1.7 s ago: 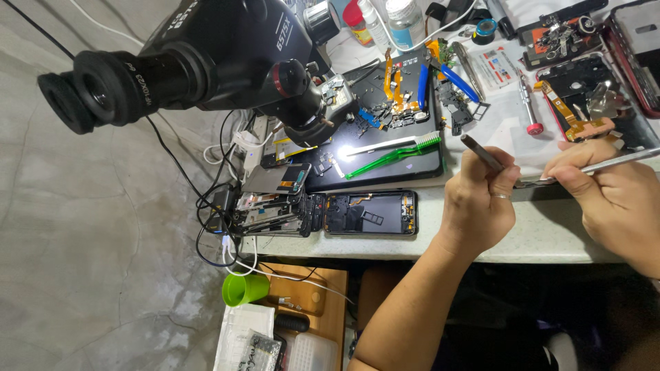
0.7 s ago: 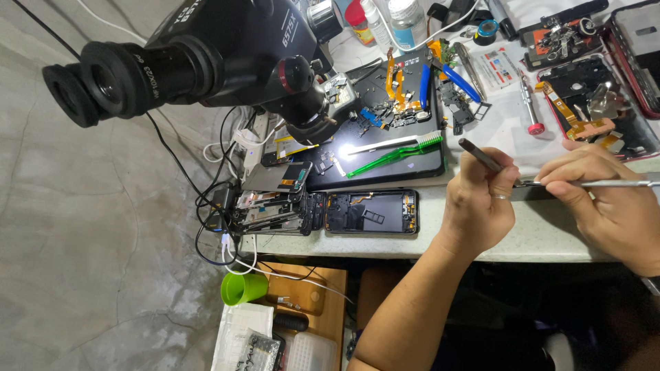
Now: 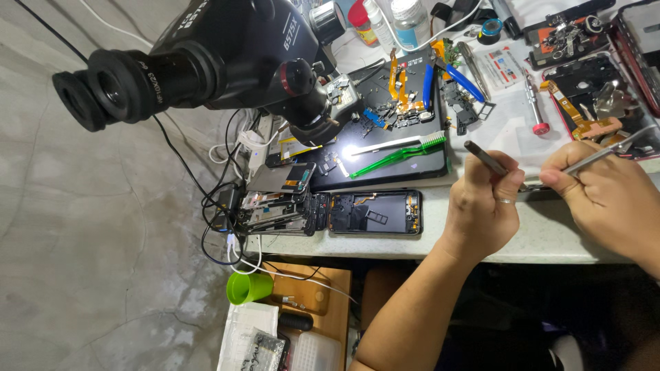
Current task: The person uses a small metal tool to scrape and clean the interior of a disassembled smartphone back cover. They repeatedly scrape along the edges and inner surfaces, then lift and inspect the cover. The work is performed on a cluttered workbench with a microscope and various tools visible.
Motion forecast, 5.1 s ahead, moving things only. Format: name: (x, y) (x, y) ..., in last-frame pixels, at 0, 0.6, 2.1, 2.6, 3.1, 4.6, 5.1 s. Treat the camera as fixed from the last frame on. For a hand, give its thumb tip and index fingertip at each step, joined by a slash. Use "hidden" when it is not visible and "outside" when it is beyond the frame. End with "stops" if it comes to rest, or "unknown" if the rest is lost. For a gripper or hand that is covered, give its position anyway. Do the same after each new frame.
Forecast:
dark flat metal scraper tool: (490, 162) (492, 164) (496, 178) (491, 178) (492, 176) (499, 181) (508, 166)
silver precision knife: (598, 156) (595, 178) (630, 159) (626, 171) (621, 178) (602, 173) (595, 178)
thin black smartphone back cover: (532, 188) (533, 186) (548, 184) (543, 188) (542, 189) (537, 189) (535, 187)
left hand: (520, 172)/(506, 168) (518, 172)/(505, 169) (524, 179)/(514, 174) (520, 182)/(507, 175) (522, 181)/(507, 173) (521, 186)/(509, 176) (531, 171)/(520, 167)
right hand: (545, 175)/(553, 175) (548, 183)/(555, 176) (614, 152)/(599, 155) (593, 166)/(588, 170) (573, 177)/(568, 182) (546, 182)/(558, 179) (546, 182)/(556, 181)

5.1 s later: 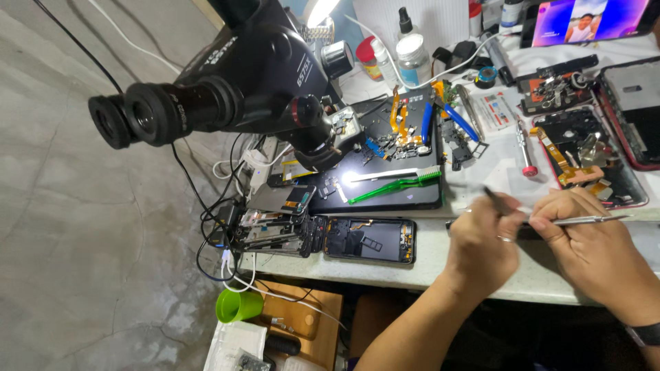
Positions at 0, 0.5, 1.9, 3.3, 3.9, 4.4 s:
dark flat metal scraper tool: (498, 204) (485, 202) (487, 203) (473, 207) (493, 202) (498, 191)
silver precision knife: (580, 221) (584, 218) (609, 196) (603, 214) (603, 217) (596, 222)
left hand: (519, 210)/(509, 206) (510, 210)/(499, 204) (512, 211)/(503, 205) (501, 211)/(492, 205) (518, 213)/(507, 205) (519, 202)/(506, 191)
right hand: (533, 221)/(543, 220) (542, 216)/(543, 219) (558, 202)/(546, 217) (558, 215)/(551, 218) (558, 217)/(554, 219) (557, 220)/(553, 222)

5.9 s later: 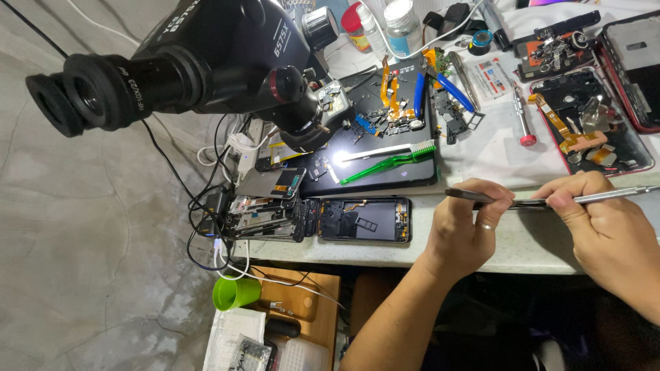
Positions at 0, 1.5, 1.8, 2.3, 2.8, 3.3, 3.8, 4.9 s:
dark flat metal scraper tool: (475, 197) (486, 161) (486, 150) (486, 146) (483, 147) (471, 157) (449, 176) (481, 152)
silver precision knife: (600, 196) (607, 198) (609, 192) (611, 183) (607, 188) (594, 199) (590, 200) (594, 206)
thin black smartphone back cover: (527, 204) (526, 199) (526, 195) (528, 190) (526, 190) (513, 191) (507, 193) (514, 199)
left hand: (505, 199)/(492, 190) (508, 174)/(495, 164) (508, 166)/(494, 152) (506, 160)/(495, 149) (506, 161)/(493, 151) (495, 168)/(483, 163) (476, 181)/(466, 173) (500, 169)/(487, 164)
right hand: (554, 194)/(553, 196) (565, 199)/(565, 200) (566, 196)/(569, 194) (564, 187)/(569, 186) (561, 186)/(562, 191) (545, 193)/(549, 199) stops

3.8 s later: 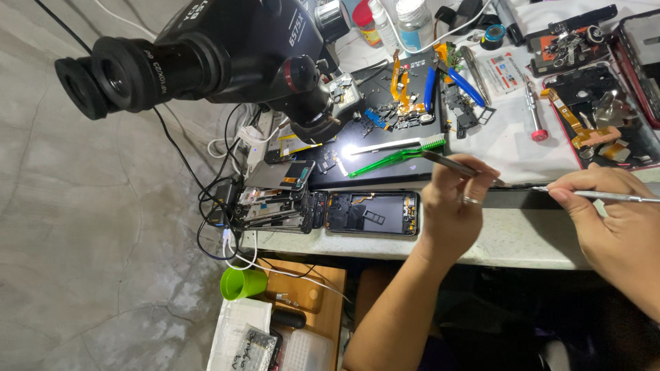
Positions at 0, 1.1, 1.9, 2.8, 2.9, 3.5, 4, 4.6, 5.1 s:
dark flat metal scraper tool: (460, 168) (493, 145) (482, 139) (474, 184) (479, 184) (445, 154) (471, 173) (507, 157) (507, 165)
silver precision knife: (602, 195) (607, 201) (602, 204) (602, 209) (602, 209) (598, 207) (603, 208) (646, 195) (658, 197)
thin black smartphone back cover: (518, 188) (525, 193) (521, 195) (519, 195) (520, 196) (512, 196) (522, 195) (538, 193) (535, 198)
left hand: (487, 174)/(477, 166) (512, 162)/(499, 157) (498, 160)/(488, 151) (491, 187)/(481, 183) (499, 189)/(487, 191) (463, 165)/(457, 156) (495, 174)/(492, 168) (524, 172)/(517, 165) (525, 179)/(517, 170)
right hand: (557, 187)/(563, 192) (559, 190)/(562, 194) (561, 194)/(561, 200) (560, 200)/(565, 206) (559, 200)/(566, 206) (560, 200)/(566, 209) (554, 199)/(559, 192) (588, 195)/(586, 195) (616, 197)/(616, 203)

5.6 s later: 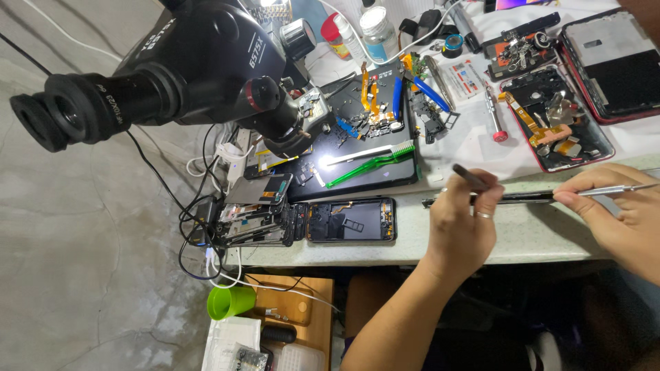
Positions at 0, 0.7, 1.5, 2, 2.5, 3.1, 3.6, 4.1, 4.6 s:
dark flat metal scraper tool: (473, 180) (470, 180) (527, 172) (524, 152) (526, 154) (538, 160) (547, 156) (534, 155) (474, 152)
silver precision knife: (608, 190) (625, 178) (627, 179) (630, 188) (630, 175) (500, 105) (455, 102) stops
thin black smartphone back cover: (509, 198) (510, 197) (495, 201) (498, 207) (494, 207) (453, 198) (447, 194) (485, 187) (462, 185)
left hand: (496, 188)/(488, 182) (501, 182)/(493, 176) (543, 186)/(531, 181) (547, 171)/(525, 160) (551, 176)/(531, 169) (551, 184)/(540, 181) (552, 181)/(538, 179) (546, 171)/(534, 168) (497, 166)/(484, 155)
right hand: (563, 193)/(563, 193) (586, 184)/(579, 186) (572, 191)/(570, 194) (574, 199)/(574, 204) (600, 165)/(589, 169) (507, 135)/(518, 126) (485, 87)/(506, 92) (561, 190)/(556, 179) (547, 200)/(535, 185)

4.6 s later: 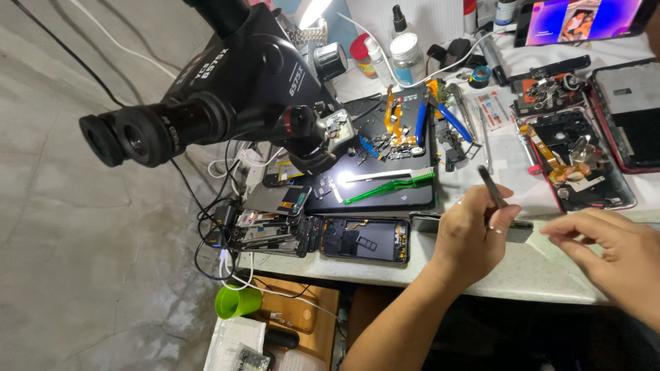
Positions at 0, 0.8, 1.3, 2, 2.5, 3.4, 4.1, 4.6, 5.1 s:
dark flat metal scraper tool: (494, 193) (446, 193) (411, 216) (422, 216) (423, 192) (388, 213) (412, 187) (411, 173) (387, 203)
thin black smartphone back cover: (478, 223) (501, 221) (489, 223) (494, 226) (479, 222) stops
left hand: (515, 209)/(503, 197) (472, 197)/(458, 188) (436, 215)/(418, 208) (446, 217)/(430, 208) (445, 201)/(427, 187) (407, 212)/(391, 204) (425, 199)/(412, 184) (427, 186)/(413, 173) (408, 204)/(394, 196)
right hand: (558, 243)/(548, 227) (551, 234)/(559, 230) (535, 228)/(556, 237) (544, 234)/(567, 246) (501, 244)/(505, 228) (471, 237)/(467, 221) (475, 235)/(465, 219) (479, 236)/(468, 221) (474, 233)/(469, 222)

